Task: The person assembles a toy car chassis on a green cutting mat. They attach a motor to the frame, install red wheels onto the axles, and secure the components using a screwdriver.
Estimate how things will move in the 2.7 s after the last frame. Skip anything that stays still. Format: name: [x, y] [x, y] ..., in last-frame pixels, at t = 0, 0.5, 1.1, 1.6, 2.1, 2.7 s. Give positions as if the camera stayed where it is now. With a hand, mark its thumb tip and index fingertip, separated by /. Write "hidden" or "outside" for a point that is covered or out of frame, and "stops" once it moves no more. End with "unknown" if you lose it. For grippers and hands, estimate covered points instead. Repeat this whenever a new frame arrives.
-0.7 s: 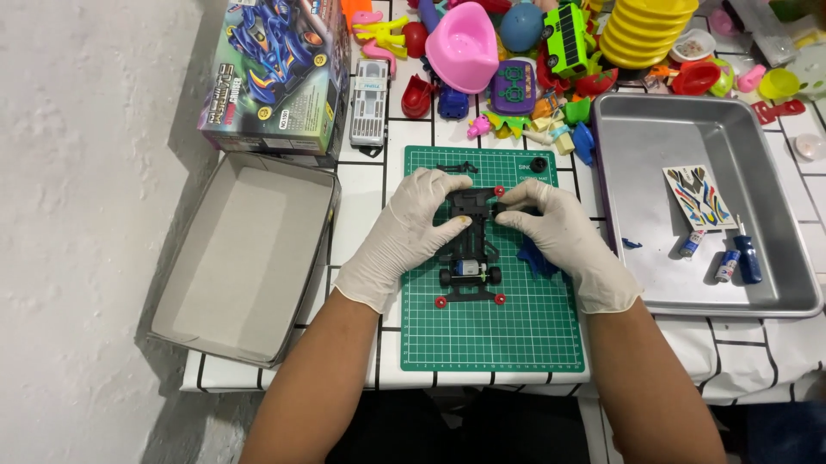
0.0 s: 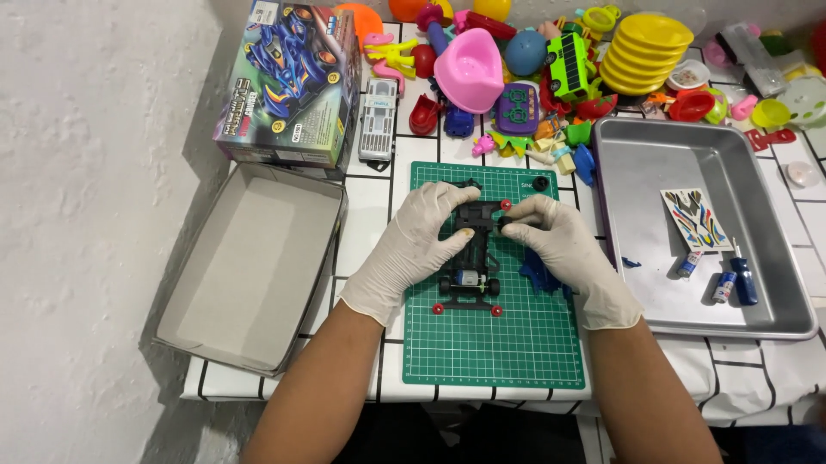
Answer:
black toy car chassis with red rollers: [471, 255] [471, 256] [470, 255] [473, 245] [485, 235] [481, 231]
left hand: [470, 232]/[480, 190] [471, 232]/[482, 191] [473, 232]/[482, 189] [473, 225]/[471, 165] [492, 216]/[487, 189] [478, 216]/[476, 195]
right hand: [500, 229]/[507, 214] [497, 232]/[505, 215] [501, 231]/[507, 215] [497, 225]/[508, 204] [503, 207]/[516, 192] [520, 198]/[516, 192]

